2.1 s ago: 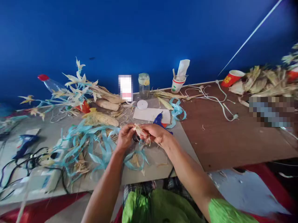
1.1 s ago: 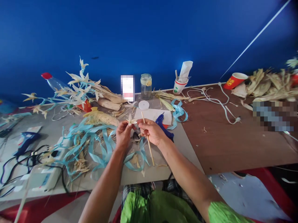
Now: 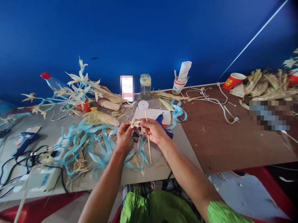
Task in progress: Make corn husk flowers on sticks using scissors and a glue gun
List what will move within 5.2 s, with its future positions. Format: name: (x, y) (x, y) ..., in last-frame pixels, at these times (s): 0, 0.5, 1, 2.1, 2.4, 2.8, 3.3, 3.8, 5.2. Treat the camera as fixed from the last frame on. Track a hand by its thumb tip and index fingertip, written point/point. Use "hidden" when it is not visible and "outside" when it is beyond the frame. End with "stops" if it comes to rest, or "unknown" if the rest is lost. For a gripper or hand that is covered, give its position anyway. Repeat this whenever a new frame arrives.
small corn husk flower: (135, 124) (135, 125) (126, 120) (137, 124) (137, 124) (137, 123) (139, 126) (140, 126) (134, 124)
left hand: (133, 126)/(132, 125) (136, 127)/(134, 126) (128, 123)/(128, 124) (140, 128)/(137, 128) (140, 129)/(138, 128) (139, 128)/(137, 128) (140, 129)/(136, 127) (139, 129)/(140, 127) (136, 126)/(135, 125)

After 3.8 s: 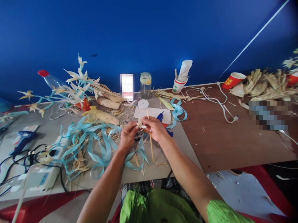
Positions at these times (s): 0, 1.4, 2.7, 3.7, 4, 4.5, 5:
small corn husk flower: (140, 125) (134, 122) (133, 123) (127, 119) (126, 117) (133, 103) (140, 95)
left hand: (140, 128)/(140, 126) (136, 125)/(135, 124) (135, 125)/(133, 123) (130, 123)/(127, 124) (130, 123)/(127, 122) (136, 108)/(134, 109) (141, 98)/(139, 99)
right hand: (142, 120)/(144, 122) (138, 123)/(138, 124) (138, 124)/(141, 127) (144, 116)/(141, 122) (145, 115)/(141, 121) (152, 109)/(147, 116) (154, 108)/(150, 113)

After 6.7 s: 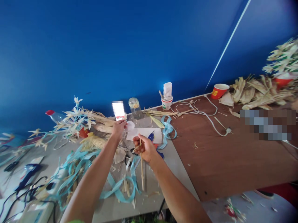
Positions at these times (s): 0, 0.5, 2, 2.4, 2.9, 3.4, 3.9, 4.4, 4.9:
small corn husk flower: (125, 123) hidden hidden hidden hidden (122, 135) stops
white round spool: (130, 126) (134, 122) (118, 126) (111, 130) (125, 134) (132, 138) stops
left hand: (127, 121)/(127, 122) (133, 119)/(131, 117) (102, 120)/(101, 117) (100, 120)/(100, 120) (109, 111)/(110, 109) (118, 131)/(119, 129) (116, 128)/(117, 128) (120, 128)/(120, 129) (122, 129)/(122, 132)
right hand: (138, 134)/(135, 140) (138, 135)/(135, 139) (137, 135)/(135, 140) (136, 136)/(134, 140) (137, 134)/(133, 140) (141, 133)/(138, 136) (142, 133)/(139, 135) (142, 133)/(139, 135) (143, 131)/(140, 132)

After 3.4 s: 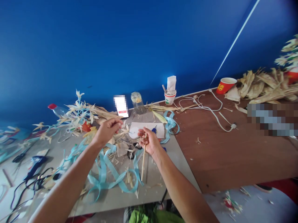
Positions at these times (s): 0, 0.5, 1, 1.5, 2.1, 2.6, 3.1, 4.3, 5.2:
small corn husk flower: (125, 131) (125, 131) (125, 131) (125, 131) (137, 132) (146, 133) (141, 130) (131, 122) (135, 121)
left hand: (121, 125)/(121, 124) (118, 122)/(119, 123) (122, 123)/(122, 124) (125, 123)/(125, 126) (131, 130)/(133, 134) (138, 136)/(138, 132) (142, 134)/(141, 134) (134, 128)/(132, 128) (133, 127)/(133, 128)

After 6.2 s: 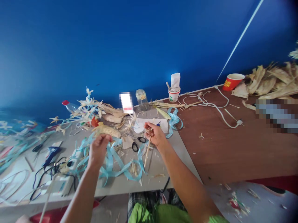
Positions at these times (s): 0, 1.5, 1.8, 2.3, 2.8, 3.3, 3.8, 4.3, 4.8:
wooden stick: (148, 147) (148, 142) (151, 140) (142, 152) (146, 156) (144, 153) (143, 143) (127, 155) (159, 138)
flat rectangular corn husk piece: (128, 142) (128, 136) (130, 137) (131, 135) (134, 138) (133, 137) (120, 132) (122, 147) (128, 138)
left hand: (107, 136)/(109, 138) (124, 136)/(125, 131) (126, 136)/(127, 131) (129, 138)/(128, 131) (133, 141)/(133, 140) (131, 140)/(131, 139) (119, 134)/(118, 135) (122, 147)/(127, 141) (127, 140)/(126, 140)
right hand: (147, 122)/(147, 124) (154, 118)/(148, 122) (153, 119)/(149, 122) (130, 138)/(134, 138) (133, 140)/(134, 137) (134, 137)/(137, 136) (150, 119)/(146, 124) (129, 127)/(126, 131) (157, 111)/(156, 116)

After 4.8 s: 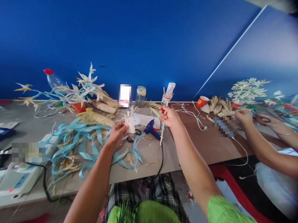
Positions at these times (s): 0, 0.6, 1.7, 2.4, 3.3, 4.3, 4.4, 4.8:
wooden stick: (163, 126) (144, 120) (144, 134) hidden hidden hidden hidden hidden
flat rectangular corn husk piece: (130, 125) (129, 121) (125, 120) (127, 122) (128, 122) (124, 125) (123, 125) (123, 123)
black-handled scissors: (133, 134) (133, 134) (133, 134) (131, 136) (132, 134) (126, 136) stops
left hand: (129, 126)/(126, 127) (127, 124)/(123, 125) (122, 123)/(119, 124) (124, 124)/(122, 125) (124, 125)/(122, 126) (122, 127)/(121, 128) (121, 127)/(120, 128) (119, 124)/(118, 125)
right hand: (160, 105)/(159, 109) (140, 121)/(141, 122) (154, 112)/(151, 108) (134, 131)/(133, 131) (137, 129)/(135, 129) stops

